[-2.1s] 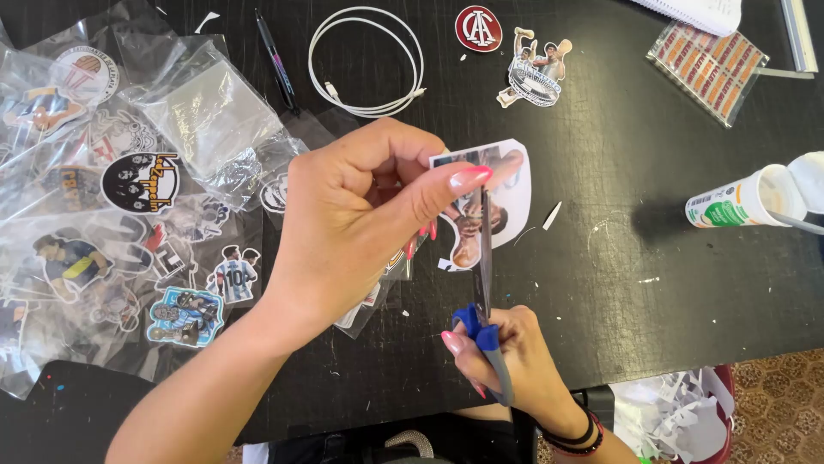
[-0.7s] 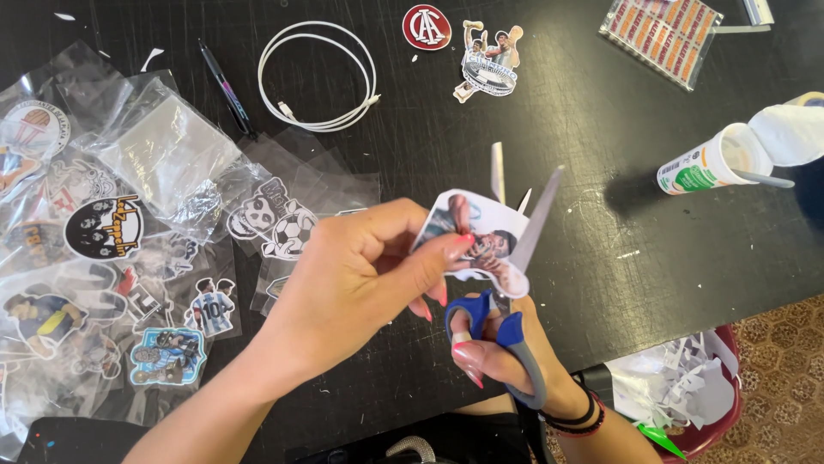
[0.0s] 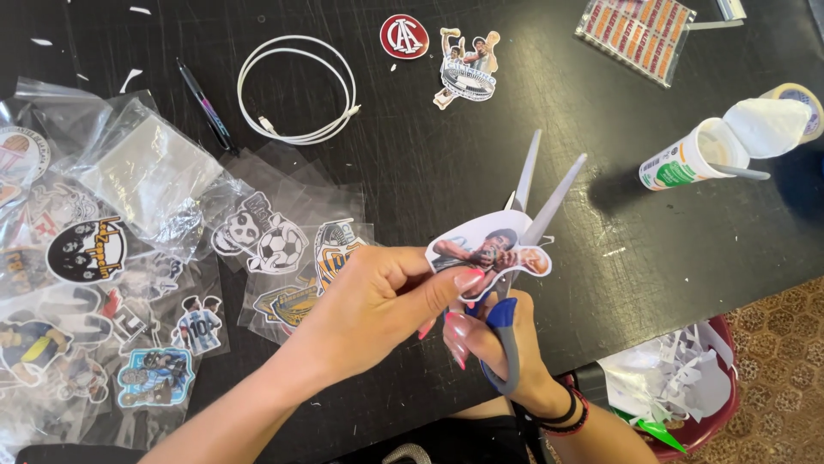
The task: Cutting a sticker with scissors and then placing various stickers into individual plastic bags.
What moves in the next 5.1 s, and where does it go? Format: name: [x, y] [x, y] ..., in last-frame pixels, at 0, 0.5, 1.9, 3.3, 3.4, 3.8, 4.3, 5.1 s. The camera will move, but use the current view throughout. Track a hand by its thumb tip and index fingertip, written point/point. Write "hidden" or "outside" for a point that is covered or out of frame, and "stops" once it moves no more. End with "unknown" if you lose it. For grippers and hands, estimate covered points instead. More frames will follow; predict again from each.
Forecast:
blue-handled scissors: [503, 277] [492, 275] [451, 306] [466, 276] [464, 277] [457, 302] [461, 299] [475, 298]
footballer with trophy sticker: [487, 254] [469, 240] [387, 229] [450, 217] [450, 218] [434, 243] [441, 239] [454, 250]
left hand: [473, 276]/[431, 330] [441, 253]/[411, 307] [373, 206]/[360, 242] [436, 247]/[413, 293] [433, 248]/[401, 298] [405, 269]/[383, 314] [420, 262]/[406, 312] [450, 276]/[430, 336]
right hand: [450, 316]/[453, 341] [442, 309]/[451, 330] [412, 340]/[436, 357] [420, 318]/[436, 348] [420, 322]/[430, 333] [422, 352]/[453, 360] [418, 348]/[440, 360] [429, 332]/[444, 358]

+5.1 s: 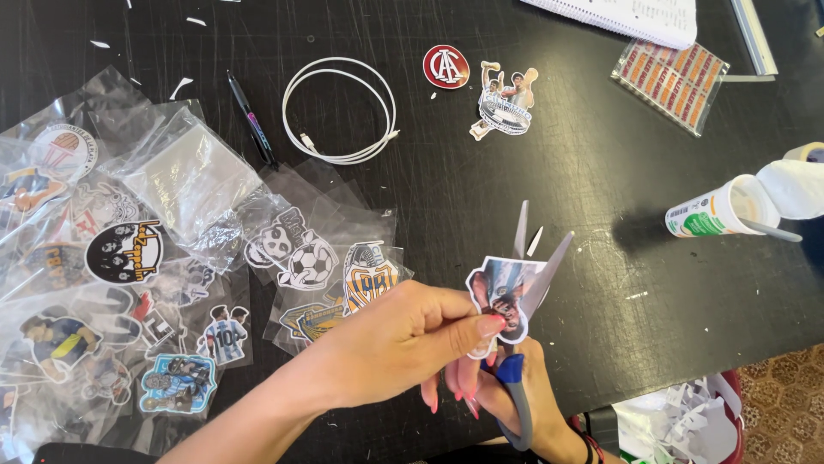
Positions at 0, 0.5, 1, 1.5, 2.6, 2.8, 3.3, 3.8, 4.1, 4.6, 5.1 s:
blue-handled scissors: [507, 338] [496, 331] [515, 341] [516, 351] [509, 351] [505, 339] [501, 333] [492, 340] [492, 335] [516, 324] [513, 323]
footballer with trophy sticker: [503, 296] [491, 304] [526, 331] [521, 333] [524, 331] [511, 322] [481, 312] [459, 313] [461, 309] [487, 314] [476, 302]
left hand: [500, 323]/[473, 379] [471, 288]/[456, 310] [493, 314]/[475, 342] [489, 314]/[469, 346] [490, 316]/[472, 345] [480, 305]/[467, 334] [461, 286]/[462, 309] [447, 283]/[445, 302] [461, 280]/[449, 289] [494, 303]/[469, 349] [486, 293]/[459, 339]
right hand: [459, 367]/[472, 395] [458, 386]/[449, 317] [468, 388]/[462, 381] [476, 397]/[486, 293] [460, 366]/[470, 392] [458, 356]/[473, 381] [451, 360]/[469, 381] [447, 364]/[476, 399] [444, 358]/[478, 402] [465, 357]/[481, 396] [463, 353]/[479, 379]

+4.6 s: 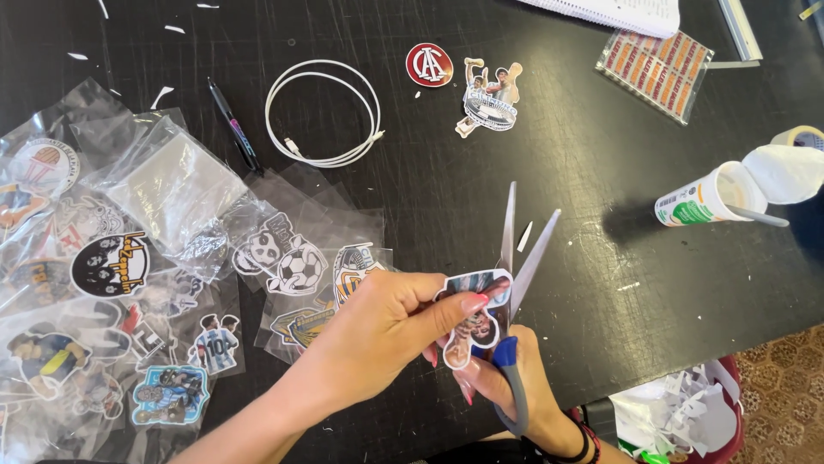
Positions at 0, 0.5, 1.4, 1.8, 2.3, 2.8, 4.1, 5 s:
blue-handled scissors: [505, 320] [502, 319] [476, 334] [464, 336] [466, 337] [485, 336] [603, 248] [719, 432]
footballer with trophy sticker: [472, 312] [460, 300] [431, 269] [406, 268] [419, 268] [447, 293] [444, 243] [409, 151]
left hand: [480, 300]/[457, 348] [470, 291]/[445, 338] [437, 266]/[440, 282] [431, 281]/[392, 268] [426, 272]/[420, 293] [450, 296]/[422, 343] [444, 259]/[456, 274] [406, 187]/[416, 188]
right hand: [454, 356]/[473, 393] [452, 351]/[471, 376] [433, 367]/[456, 391] [427, 377]/[452, 398] [427, 377]/[458, 400] [445, 388]/[429, 360] [543, 281]/[537, 267] outside

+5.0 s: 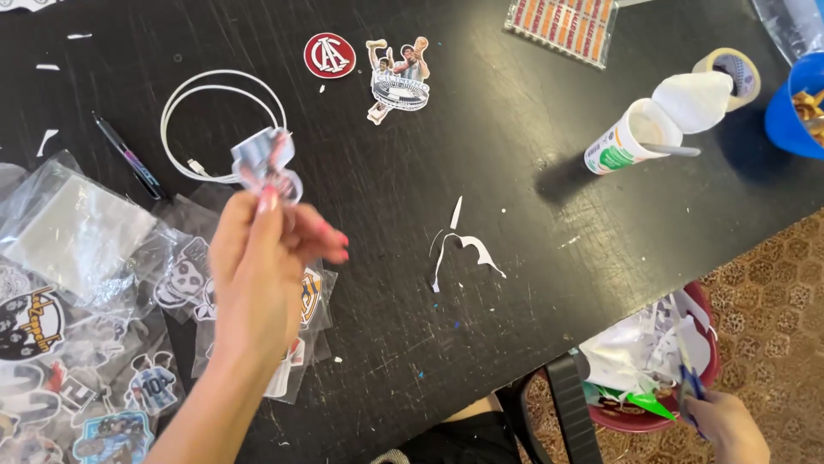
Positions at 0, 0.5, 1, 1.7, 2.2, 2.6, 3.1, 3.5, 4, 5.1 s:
blue-handled scissors: [689, 367] [559, 212] [539, 184] stops
footballer with trophy sticker: [266, 165] hidden hidden [368, 307] outside outside outside outside outside [341, 345]
pack of clear plastic bags: [77, 238] [77, 238] [77, 238] [77, 238] [67, 240] [48, 190] [60, 158] outside [41, 199] [41, 199]
single clear plastic bag: hidden hidden hidden hidden hidden hidden hidden hidden outside [377, 260]
right hand: [692, 400]/[690, 401] [581, 246]/[589, 221] [542, 309]/[529, 287] [373, 303]/[363, 258] [127, 290]/[89, 287] [107, 216]/[91, 217] [107, 189]/[122, 182] [27, 111]/[21, 105] outside [400, 199]/[403, 170]

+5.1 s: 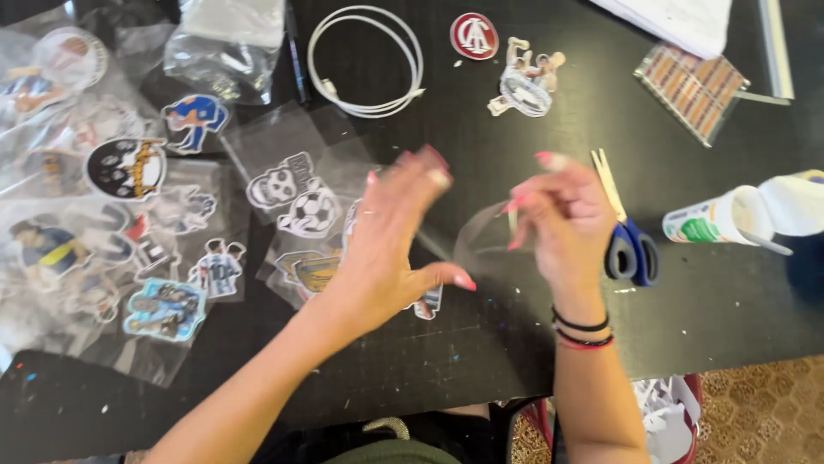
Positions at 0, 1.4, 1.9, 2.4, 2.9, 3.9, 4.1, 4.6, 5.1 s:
single clear plastic bag: [483, 232] [373, 175] [402, 209] [440, 197] [453, 206] [457, 184] [489, 216] [421, 193] [467, 210]
left hand: [470, 274]/[437, 196] [343, 173]/[351, 168] [398, 207]/[393, 195] [374, 187]/[357, 163] [382, 194]/[364, 187] [379, 179]/[365, 172] [409, 273]/[417, 194] [376, 157]/[378, 147] [406, 205]/[398, 175]
right hand: [532, 185]/[545, 160] [441, 304]/[435, 257] [402, 248]/[435, 186] [505, 201]/[523, 184] [529, 195]/[536, 189] [526, 162]/[551, 140] [513, 181]/[524, 144] [469, 218]/[471, 181] [533, 173]/[557, 158]

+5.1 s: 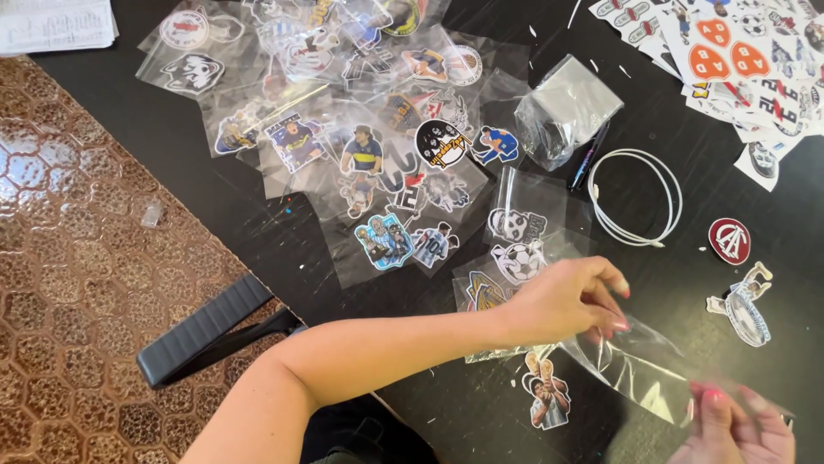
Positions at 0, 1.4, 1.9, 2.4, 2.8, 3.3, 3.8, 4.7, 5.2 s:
footballer with trophy sticker: [546, 392] [546, 392] [546, 392] [546, 392] [546, 392] [546, 392] [546, 392] [567, 382] [584, 395]
single clear plastic bag: [644, 367] [660, 345] [646, 339] [618, 379] [601, 403] [579, 430] [553, 430] [517, 388] [506, 404]
left hand: [618, 322]/[625, 295] [611, 282]/[606, 259] [607, 279]/[598, 262] [630, 369]/[626, 316] [631, 369]/[649, 353] [625, 406]/[607, 381] [598, 387]/[587, 348] [539, 333]/[543, 308] [521, 361]/[542, 337]

